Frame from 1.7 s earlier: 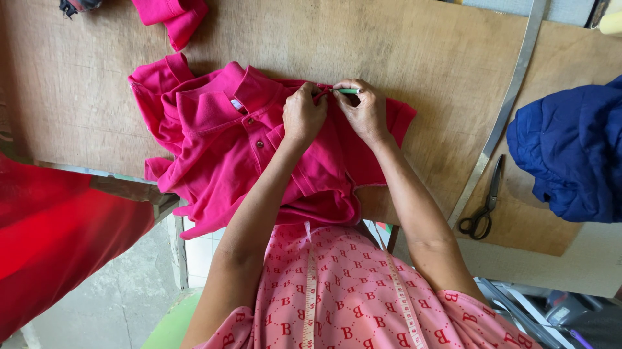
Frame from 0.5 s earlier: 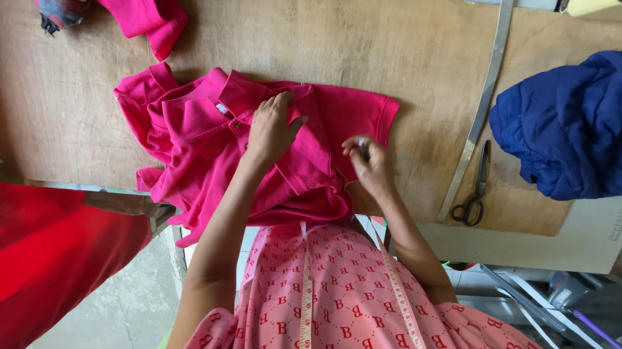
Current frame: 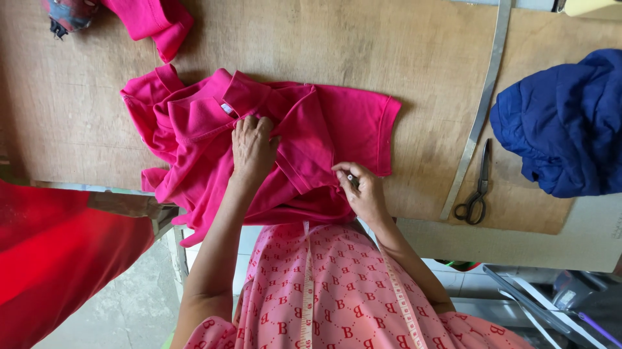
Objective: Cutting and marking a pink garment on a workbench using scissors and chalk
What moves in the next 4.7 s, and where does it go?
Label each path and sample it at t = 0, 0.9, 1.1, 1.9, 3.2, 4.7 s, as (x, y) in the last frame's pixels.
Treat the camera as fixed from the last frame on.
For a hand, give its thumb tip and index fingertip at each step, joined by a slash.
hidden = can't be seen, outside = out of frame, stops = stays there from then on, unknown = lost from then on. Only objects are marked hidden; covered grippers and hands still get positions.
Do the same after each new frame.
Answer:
pink collared polo shirt: (229, 159) (246, 156) stops
green marking pencil: (353, 180) (388, 146) (389, 142) (394, 142) (369, 154) (391, 150)
left hand: (280, 141)/(268, 132) (332, 115)/(334, 109) (300, 100)/(297, 85) (300, 103)/(303, 96) (301, 105)/(302, 96) (307, 104)/(304, 95)
right hand: (338, 174)/(331, 168) (367, 141)/(380, 130) (369, 138)/(383, 128) (374, 136)/(387, 128) (356, 158)/(352, 133) (372, 145)/(371, 140)

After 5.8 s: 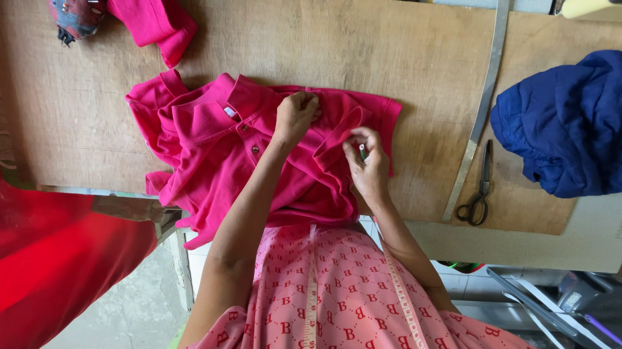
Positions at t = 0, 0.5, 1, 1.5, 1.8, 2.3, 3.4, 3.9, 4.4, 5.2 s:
green marking pencil: (363, 151) (351, 141) (348, 145) (297, 184) (377, 142) (390, 133) (339, 91) (335, 93) (343, 98) (344, 107)
left hand: (318, 100)/(320, 99) (315, 104)/(321, 97) (317, 92)/(321, 99) (327, 103)/(313, 99) (315, 103)/(311, 96) (322, 97)/(311, 98) (313, 97)/(307, 98) (313, 98)/(308, 99) (313, 98)/(306, 94) (318, 113)/(317, 96)
right hand: (344, 145)/(354, 131) (334, 136)/(339, 116) (334, 141)/(340, 130) (294, 180)/(286, 164) (360, 135)/(351, 131) (390, 114)/(373, 122) (323, 92)/(323, 88) (321, 91)/(319, 87) (331, 99)/(330, 94) (328, 109)/(329, 104)

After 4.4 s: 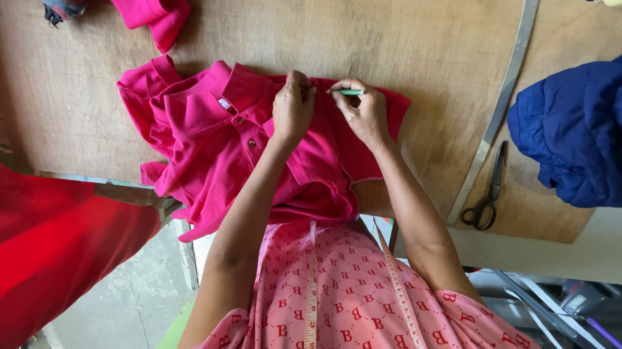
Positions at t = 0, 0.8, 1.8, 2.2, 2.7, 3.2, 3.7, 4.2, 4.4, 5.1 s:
green marking pencil: (347, 92) (347, 102) (355, 110) (355, 127) (352, 127) (373, 128) (337, 188) (357, 189) (360, 184) (368, 177)
left hand: (315, 89)/(308, 85) (320, 106)/(320, 88) (317, 108)/(319, 92) (328, 125)/(319, 107) (324, 129)/(320, 107) (325, 129)/(321, 108) (328, 127)/(326, 110) (329, 130)/(330, 129) (342, 149)/(336, 140) (346, 176)/(343, 146)
right hand: (333, 92)/(332, 87) (330, 103)/(331, 98) (340, 109)/(338, 104) (341, 127)/(340, 122) (338, 127)/(337, 121) (354, 129)/(351, 128) (333, 183)/(336, 170) (352, 179)/(353, 173) (356, 178)/(357, 172) (363, 172)/(363, 163)

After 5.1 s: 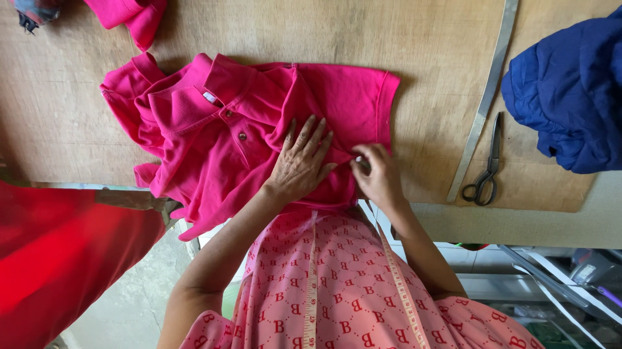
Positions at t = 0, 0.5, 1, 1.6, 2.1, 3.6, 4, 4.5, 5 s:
green marking pencil: (362, 163) (361, 124) (348, 125) (381, 138) (357, 169) (363, 145) (363, 146) (379, 150) (370, 157)
left hand: (338, 164)/(332, 134) (339, 165)/(331, 135) (339, 165)/(330, 136) (341, 170)/(332, 136) (334, 171)/(332, 136) (341, 162)/(347, 153) (340, 163)/(346, 155) (343, 165)/(350, 157) (344, 167)/(350, 161)
right hand: (356, 158)/(355, 149) (343, 124)/(342, 119) (333, 125)/(335, 121) (368, 137)/(361, 135) (351, 163)/(349, 155) (349, 146)/(351, 140) (349, 145)/(350, 142) (362, 152)/(362, 148) (357, 156)/(357, 152)

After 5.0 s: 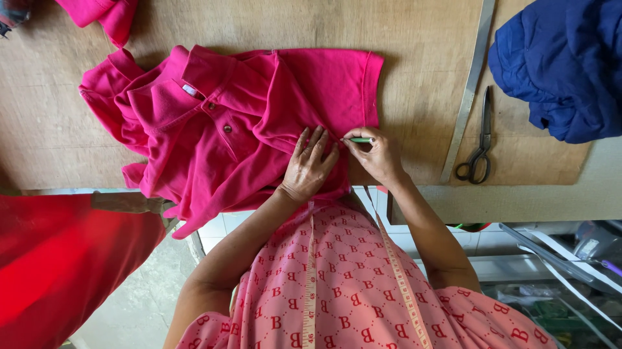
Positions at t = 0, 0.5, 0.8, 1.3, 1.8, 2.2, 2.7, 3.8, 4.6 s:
pink collared polo shirt: (223, 138) (223, 138) (223, 138) (223, 138) (210, 140) (165, 144) (167, 151) stops
green marking pencil: (358, 141) (371, 141) (365, 147) (364, 149) (400, 145) (395, 147) (380, 140) (318, 90) (306, 72)
left hand: (332, 152)/(338, 146) (334, 154)/(342, 145) (335, 156)/(341, 148) (337, 156)/(341, 149) (270, 157)/(277, 159) (69, 188)/(68, 183) (136, 138)/(125, 128) (345, 164)/(331, 129) (327, 125)/(303, 98)
right hand: (344, 141)/(344, 137) (355, 143)/(355, 140) (351, 147)/(351, 143) (349, 149)/(352, 146) (384, 141)/(386, 140) (379, 145)/(380, 143) (365, 138)/(365, 134) (305, 99)/(304, 94) (292, 80)/(291, 77)

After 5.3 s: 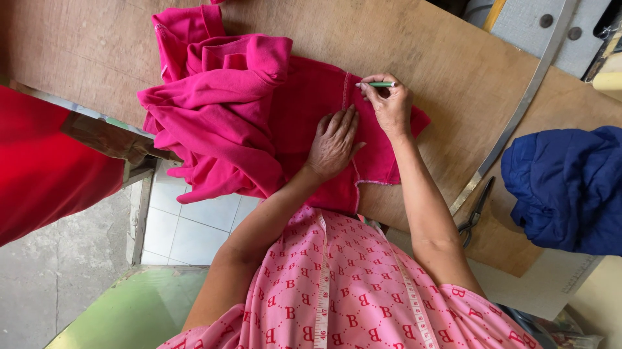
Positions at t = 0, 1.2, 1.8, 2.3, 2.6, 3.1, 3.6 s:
green marking pencil: (377, 84) (376, 125) (383, 131) (379, 141) (389, 158) (382, 163) (391, 173)
left hand: (366, 142)/(359, 114) (358, 169)/(358, 145) (359, 171)/(358, 151) (358, 174)/(358, 155) (360, 183)/(361, 167) (359, 186)/(362, 172) (365, 190)/(365, 178)
right hand: (362, 84)/(364, 81) (361, 125)/(363, 122) (366, 131)/(367, 129) (365, 140)/(366, 138) (374, 156)/(376, 154) (370, 162)/(372, 160) (377, 171)/(379, 170)

